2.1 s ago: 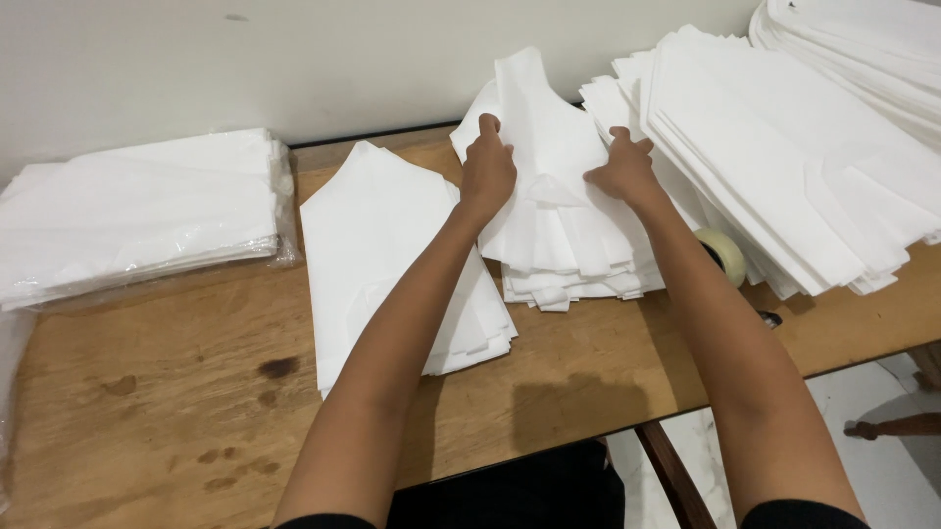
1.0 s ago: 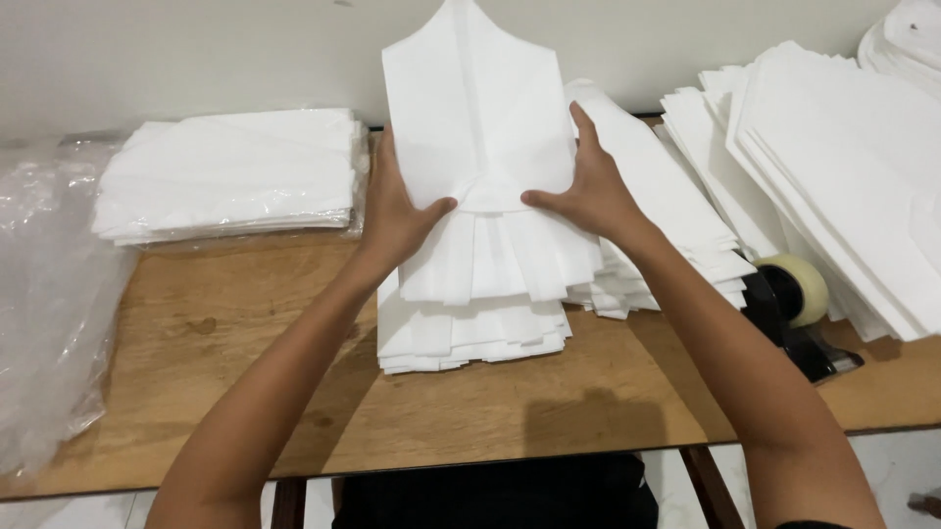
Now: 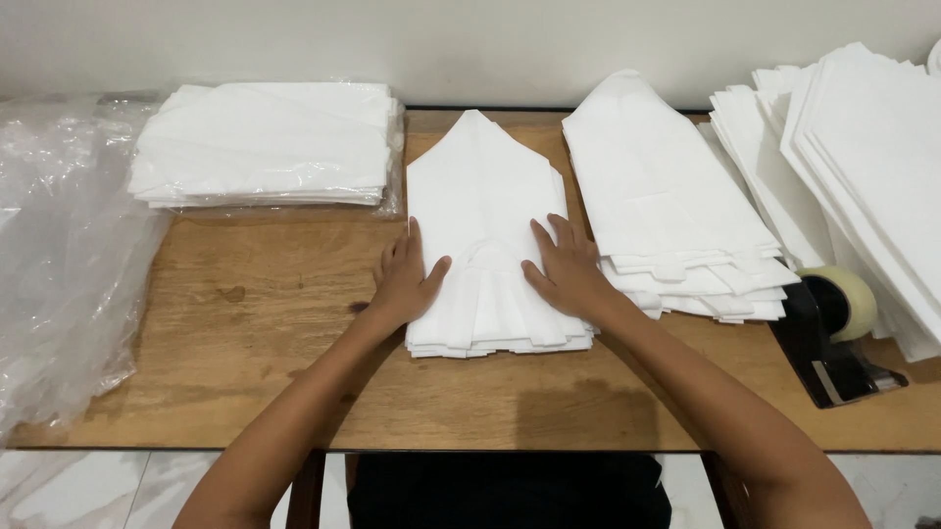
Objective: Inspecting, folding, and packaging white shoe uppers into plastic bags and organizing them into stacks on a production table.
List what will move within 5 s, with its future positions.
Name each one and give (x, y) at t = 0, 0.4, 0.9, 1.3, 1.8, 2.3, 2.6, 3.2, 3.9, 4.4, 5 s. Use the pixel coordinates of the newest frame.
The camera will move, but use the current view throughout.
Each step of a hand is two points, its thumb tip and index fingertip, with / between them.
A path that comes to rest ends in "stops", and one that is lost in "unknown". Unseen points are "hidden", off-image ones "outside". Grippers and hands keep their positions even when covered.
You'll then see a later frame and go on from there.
folded white fabric shoe upper: (656, 176) (656, 176) (656, 176) (680, 187) (688, 177) (704, 119) (646, 81) (499, 233) stops
folded white fabric shoe upper: hidden hidden hidden hidden hidden hidden (713, 211) (713, 211) (713, 211) (713, 211) (681, 184)
left hand: (445, 255)/(413, 220) (453, 254)/(418, 223) (668, 181)/(627, 142) (635, 202)/(587, 168) (646, 202)/(597, 139) (642, 98)/(646, 68) (580, 73)/(570, 33) (471, 225)/(416, 192) (461, 265)/(436, 237) (641, 211)/(612, 188) (638, 181)/(588, 164)
right hand: (526, 263)/(533, 226) (537, 258)/(540, 235) (675, 178)/(703, 155) (690, 198)/(724, 176) (718, 182)/(762, 139) (731, 143)/(744, 132) (694, 136)/(747, 105) (547, 266)/(587, 188) (521, 279)/(521, 245) (652, 185)/(673, 152) (677, 198)/(703, 180)

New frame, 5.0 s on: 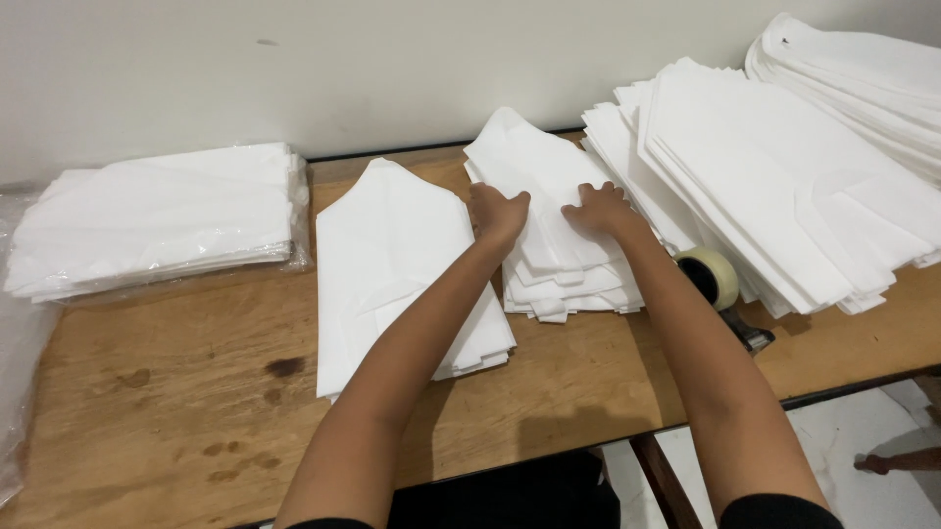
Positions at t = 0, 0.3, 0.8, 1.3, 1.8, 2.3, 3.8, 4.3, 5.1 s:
folded white fabric shoe upper: (547, 198) (557, 189) (540, 108) (399, 173) (390, 277) (400, 276) (400, 276) (400, 276) hidden
folded white fabric shoe upper: hidden hidden (557, 235) (557, 235) (557, 235) (557, 235) (558, 204) (499, 156) (378, 272)
left hand: (524, 199)/(480, 189) (529, 208)/(523, 162) (503, 142)/(479, 91) (346, 214)/(299, 153) (331, 315)/(293, 271) (380, 403)/(376, 338) (524, 186)/(492, 152) (432, 119)/(435, 107) (325, 266)/(305, 256)
right hand: (563, 208)/(586, 188) (559, 208)/(590, 186) (558, 138)/(622, 124) (463, 215)/(478, 150) (439, 310)/(462, 267) (459, 381)/(422, 333) (578, 206)/(597, 184) (561, 153)/(562, 125) (421, 268)/(442, 204)

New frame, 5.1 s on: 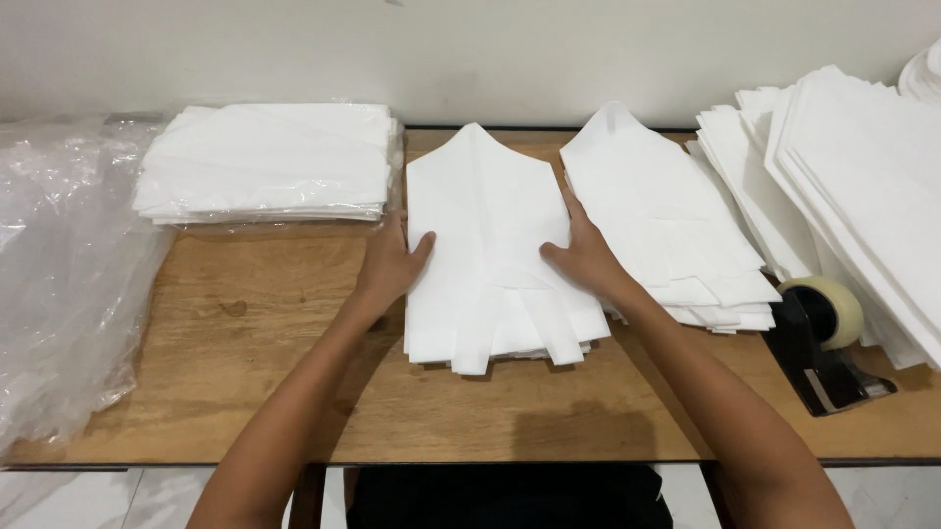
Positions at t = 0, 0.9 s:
left hand: (431, 233)/(409, 220) (463, 281)/(480, 258)
right hand: (534, 249)/(561, 188) (521, 259)/(512, 240)

